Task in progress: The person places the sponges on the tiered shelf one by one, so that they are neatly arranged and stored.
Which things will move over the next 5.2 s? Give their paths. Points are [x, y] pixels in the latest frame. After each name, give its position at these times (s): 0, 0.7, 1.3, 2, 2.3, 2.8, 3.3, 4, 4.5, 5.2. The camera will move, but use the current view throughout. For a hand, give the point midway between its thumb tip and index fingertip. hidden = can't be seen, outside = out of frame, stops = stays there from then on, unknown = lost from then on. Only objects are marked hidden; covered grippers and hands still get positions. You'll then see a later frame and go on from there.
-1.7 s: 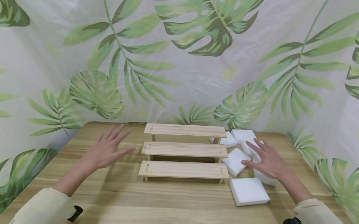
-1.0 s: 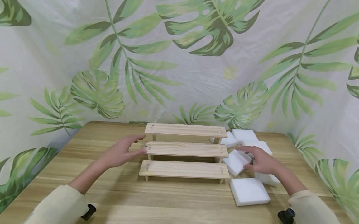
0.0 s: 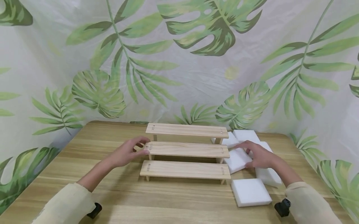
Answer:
white rectangular sponge: [238, 159] [244, 150] [248, 145] [250, 134] [245, 132] [235, 132] [230, 133] [222, 132] [216, 132] [199, 128]
right hand: [232, 156] [239, 149] [244, 145] [247, 135] [242, 134] [233, 133] [229, 133] [221, 133] [215, 133] [197, 130]

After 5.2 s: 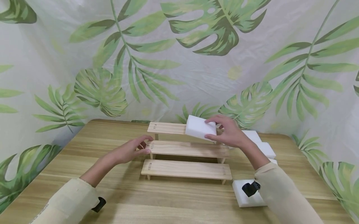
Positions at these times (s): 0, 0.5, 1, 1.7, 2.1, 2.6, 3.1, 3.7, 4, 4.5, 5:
white rectangular sponge: [201, 128] [193, 125] [185, 125] [174, 123] stops
right hand: [199, 130] [191, 128] [182, 127] [171, 125] [169, 124] [168, 125] unknown

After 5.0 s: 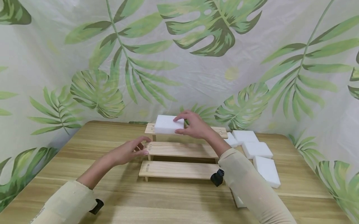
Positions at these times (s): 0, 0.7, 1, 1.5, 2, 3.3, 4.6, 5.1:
white rectangular sponge: [238, 202] [238, 202] [238, 202] [238, 202] [238, 202] [250, 186] [242, 176] [241, 174]
right hand: [168, 126] [181, 125] [196, 125] [216, 129] [226, 141] [234, 173] stops

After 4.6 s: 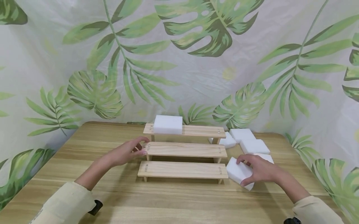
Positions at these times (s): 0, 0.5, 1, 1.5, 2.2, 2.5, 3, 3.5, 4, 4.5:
white rectangular sponge: [240, 174] [240, 172] [242, 167] [246, 156] [249, 144] [247, 138] [237, 133] [230, 132] [225, 132] [220, 130]
right hand: [231, 174] [231, 172] [234, 165] [239, 156] [243, 144] [242, 140] [232, 135] [226, 133] [221, 133] [216, 131]

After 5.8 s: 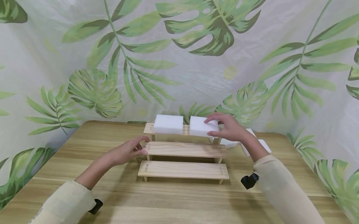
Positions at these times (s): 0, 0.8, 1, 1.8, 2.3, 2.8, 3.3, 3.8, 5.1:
right hand: [200, 128] [197, 128] [197, 128] [198, 126] [206, 126] [217, 126] [226, 132] [241, 142] [254, 159]

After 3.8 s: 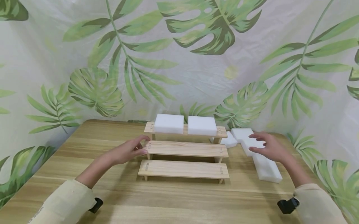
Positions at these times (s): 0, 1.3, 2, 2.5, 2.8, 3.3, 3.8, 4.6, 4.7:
white rectangular sponge: [267, 169] [265, 169] [266, 169] [268, 164] [269, 164] [265, 162] [256, 159] [245, 156] [243, 155]
right hand: [241, 142] [254, 159] [253, 158] [256, 154] [256, 155] [253, 155] [245, 153] [235, 153] [233, 152]

